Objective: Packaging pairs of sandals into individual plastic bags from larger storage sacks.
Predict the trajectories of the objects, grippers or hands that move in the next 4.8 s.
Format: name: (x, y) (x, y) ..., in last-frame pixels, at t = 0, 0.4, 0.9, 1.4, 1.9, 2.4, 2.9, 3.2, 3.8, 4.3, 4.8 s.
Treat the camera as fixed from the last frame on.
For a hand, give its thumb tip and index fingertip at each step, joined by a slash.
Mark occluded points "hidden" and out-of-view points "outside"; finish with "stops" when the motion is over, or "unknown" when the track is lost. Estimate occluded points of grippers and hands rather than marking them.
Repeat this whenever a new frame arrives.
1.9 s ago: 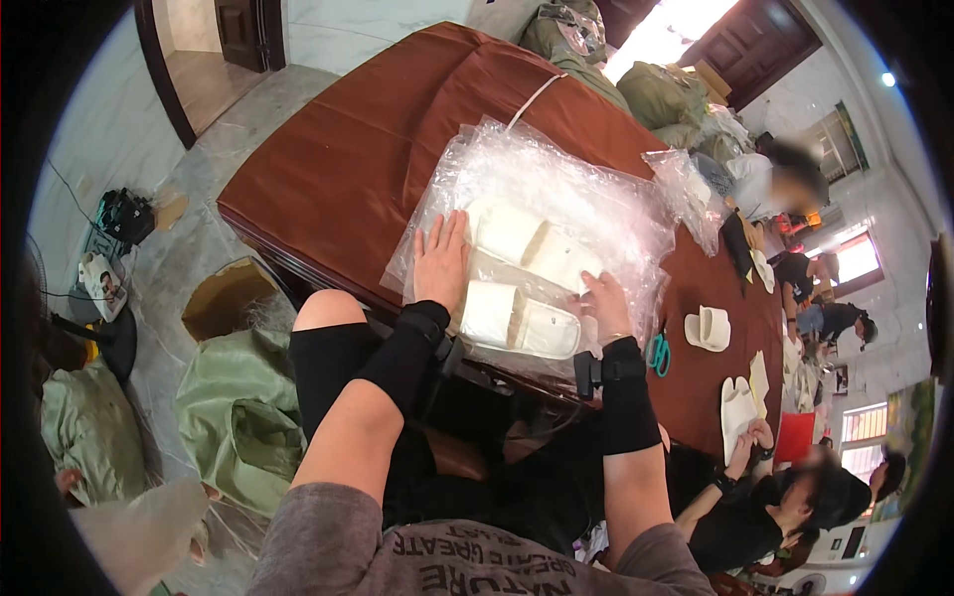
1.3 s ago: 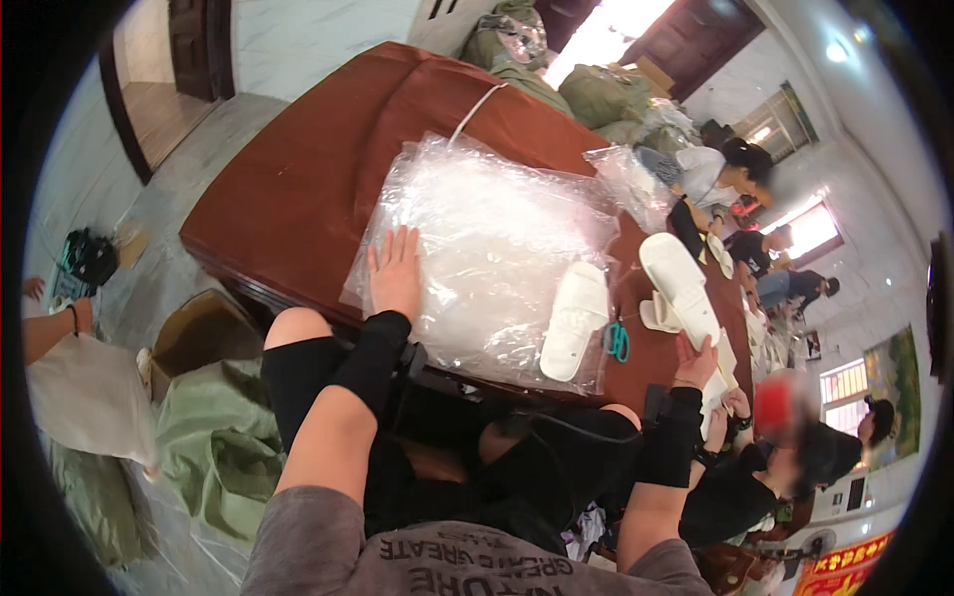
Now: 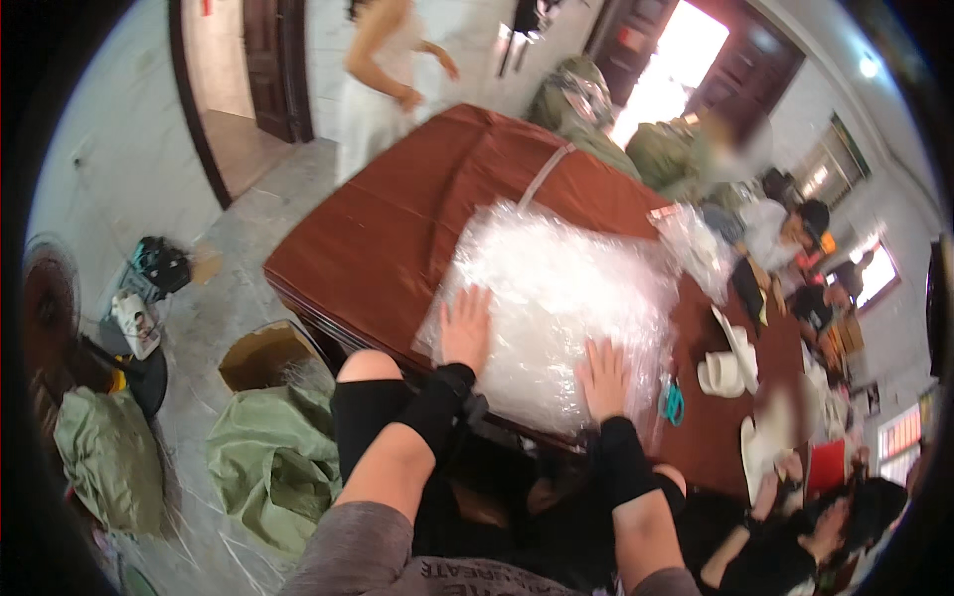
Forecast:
pair of white slide sandals: hidden hidden hidden hidden hidden hidden (276, 473) (299, 395) (575, 336) (567, 337) (567, 337)
green woven sack: (273, 465) (273, 465) (279, 461) (297, 458) (279, 478) (250, 483) (277, 456) stops
clear plastic bag: hidden hidden hidden hidden hidden hidden (281, 483) (290, 380) (555, 342) (554, 351) (567, 346)
left hand: (484, 317)/(484, 291) (459, 291)/(459, 275) (305, 480)/(311, 481) (281, 477)/(276, 479) (330, 492)/(323, 495) (320, 523)/(317, 522) (248, 496)/(251, 494) (182, 409)/(195, 400) (497, 280)/(488, 247) unknown
right hand: (579, 370)/(591, 341) (579, 370)/(588, 343) (602, 361)/(605, 335) (624, 361)/(625, 337) (620, 364)/(625, 342) (614, 368)/(619, 347) (601, 366)/(604, 340) (574, 372)/(583, 344) (568, 378)/(573, 363) (653, 370)/(650, 366) (642, 364)/(637, 362)

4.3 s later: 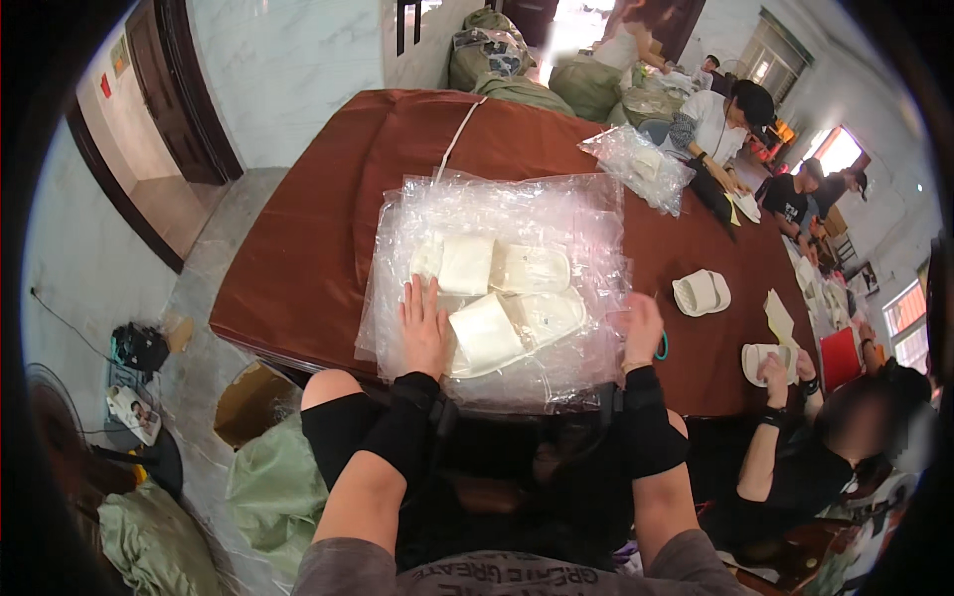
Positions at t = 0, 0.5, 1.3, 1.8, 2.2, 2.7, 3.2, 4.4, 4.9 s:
pair of white slide sandals: (504, 301) (504, 301) (504, 301) (502, 310) (508, 310) (519, 304) (694, 295) (518, 327) (590, 306)
right hand: (624, 306)/(620, 302) (604, 307)/(599, 305) (579, 287)/(567, 294) (576, 298)/(569, 294) (565, 293)/(564, 302) (590, 291)/(591, 292) (757, 286)/(762, 301) (535, 337)/(535, 302) (587, 308)/(582, 295)

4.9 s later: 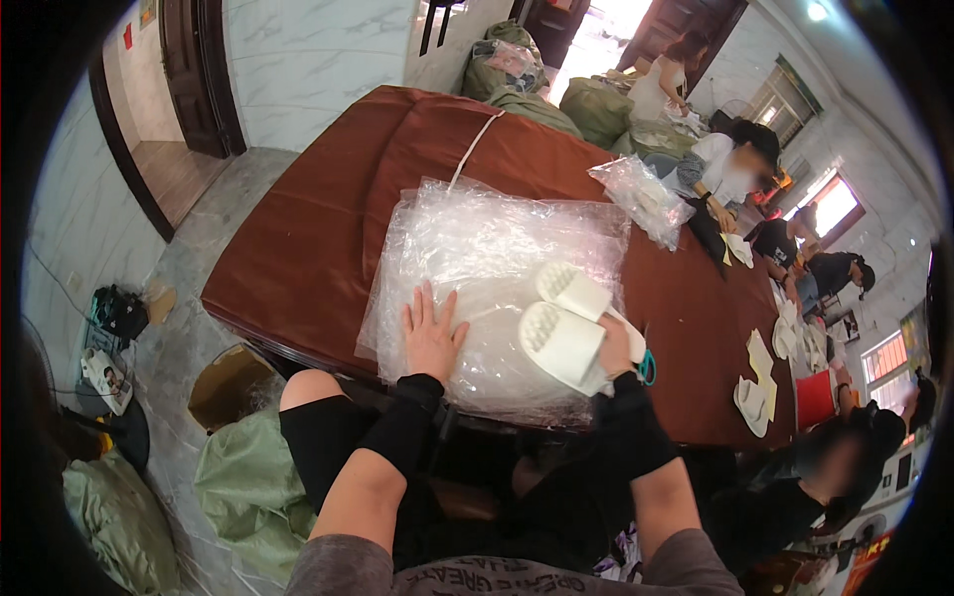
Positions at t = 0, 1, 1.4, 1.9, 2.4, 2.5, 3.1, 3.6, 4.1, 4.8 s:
pair of white slide sandals: (575, 328) (699, 331) stops
green woven sack: (250, 492) (250, 492) (250, 492) (249, 497) (287, 502) (288, 492) (260, 493) (224, 487) (256, 497) (256, 497)
left hand: (448, 330)/(435, 299) (408, 299)/(397, 275) (219, 423)/(221, 416) (306, 536)/(306, 539) outside (351, 587)/(351, 590) (300, 544)/(280, 540) (200, 513)/(186, 511) (284, 559)/(272, 551) (148, 469)/(137, 455)
right hand: (574, 330)/(570, 317) (527, 355)/(533, 323) (528, 356)/(529, 325) (565, 336)/(560, 309) (579, 327)/(580, 303) (594, 317)/(595, 294) (592, 323)/(596, 300) unknown

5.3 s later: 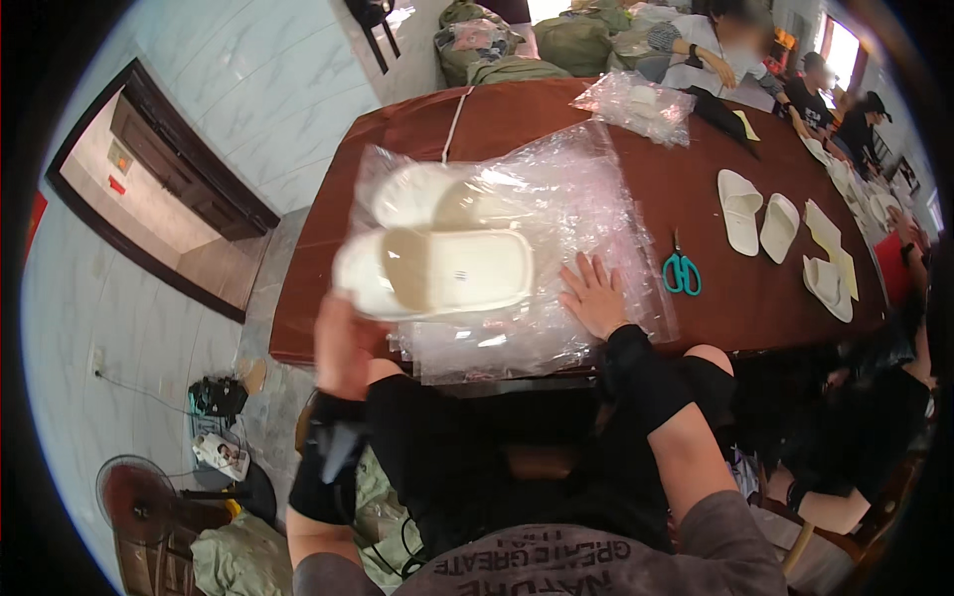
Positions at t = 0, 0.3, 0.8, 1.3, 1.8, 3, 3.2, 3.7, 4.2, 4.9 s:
pair of white slide sandals: (435, 246) (528, 271) (528, 271) (528, 271) (525, 272) (716, 222) (711, 200) (580, 288) (580, 275) (672, 210)
clear plastic bag: (455, 250) (533, 282) (547, 273) (541, 278) (534, 271) (532, 281) hidden hidden hidden hidden
left hand: (345, 287)/(358, 281) (436, 324)/(425, 304) (466, 330)/(462, 304) (460, 332)/(453, 303) (467, 333)/(465, 303) (471, 288)/(444, 261) (471, 289)/(445, 261) (462, 292)/(438, 264) (501, 311)/(492, 276) (524, 332)/(502, 295)
right hand: (564, 299)/(563, 267) (583, 299)/(582, 270) (634, 232)/(621, 221) (594, 263)/(595, 262) (572, 253)/(572, 245) (761, 221)/(762, 229) (757, 218)/(755, 226) (631, 268)/(638, 267) (640, 260)/(646, 257) (722, 232)/(718, 230)

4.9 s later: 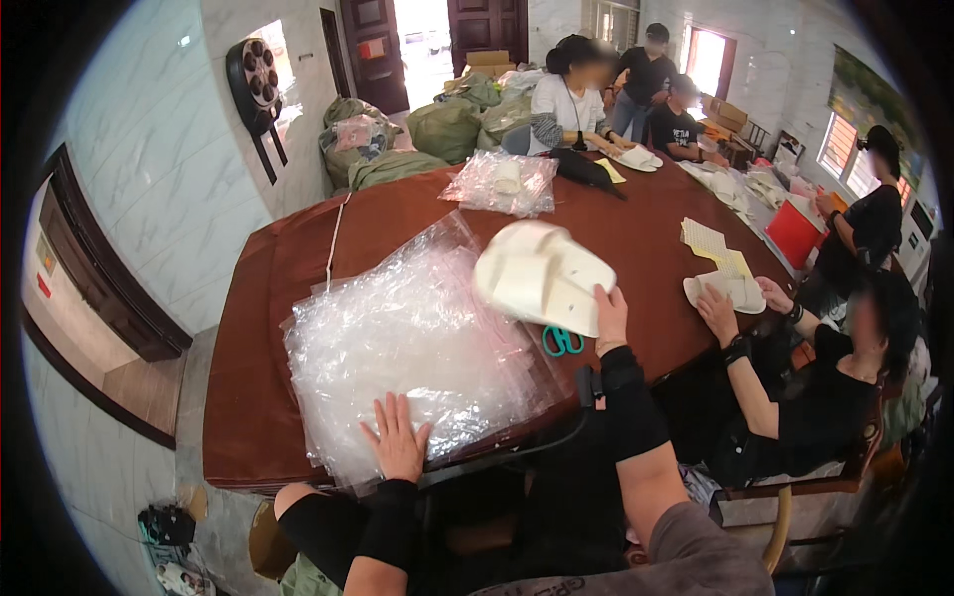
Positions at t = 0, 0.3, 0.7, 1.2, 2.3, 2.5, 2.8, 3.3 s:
pair of white slide sandals: (544, 277) (624, 250) stops
stack of clear plastic bags: (414, 355) (414, 355) (414, 355) (418, 354) (412, 339) (469, 246) (584, 161) (565, 194)
left hand: (427, 426)/(399, 398) (424, 424)/(398, 396) (324, 447)/(320, 427) (279, 545)/(278, 536) (305, 420)/(303, 414) (309, 431)/(299, 422) (317, 439)/(306, 427) (315, 424)/(309, 416)
right hand: (589, 286)/(586, 285) (503, 346)/(498, 327) (487, 404)/(467, 377) (509, 343)/(521, 317) (477, 321)/(476, 318) (535, 221)/(529, 217) (619, 175)/(621, 176) (649, 273)/(639, 265)

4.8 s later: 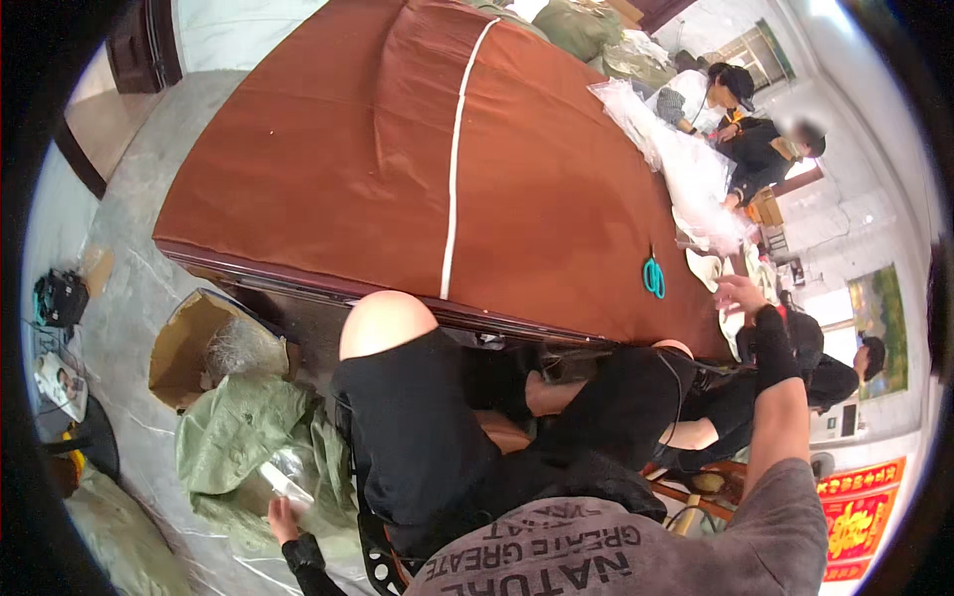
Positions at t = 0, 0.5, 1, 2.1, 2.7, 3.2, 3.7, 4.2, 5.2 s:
pair of white slide sandals: (289, 477) (203, 303) (584, 252) (562, 239) (538, 238) (705, 219) (665, 269) (580, 233) (645, 211)
clear plastic bag: (289, 477) (330, 293) (592, 273) (561, 251) (543, 248) (553, 248) stops
left hand: (286, 495)/(288, 499) (207, 482)/(176, 433) (535, 245)/(548, 225) (488, 256)/(505, 232) (475, 228)/(482, 200) (485, 229)/(475, 197) (481, 227)/(476, 195) (485, 235)/(487, 202) (547, 246)/(543, 204)
right hand: (725, 284)/(720, 281) (636, 287)/(629, 278) (650, 280)/(644, 275) (589, 280)/(599, 267) (590, 253)/(588, 236) (728, 252)/(733, 242) (691, 295)/(690, 293) (626, 275)/(633, 265) (672, 187)/(681, 166)

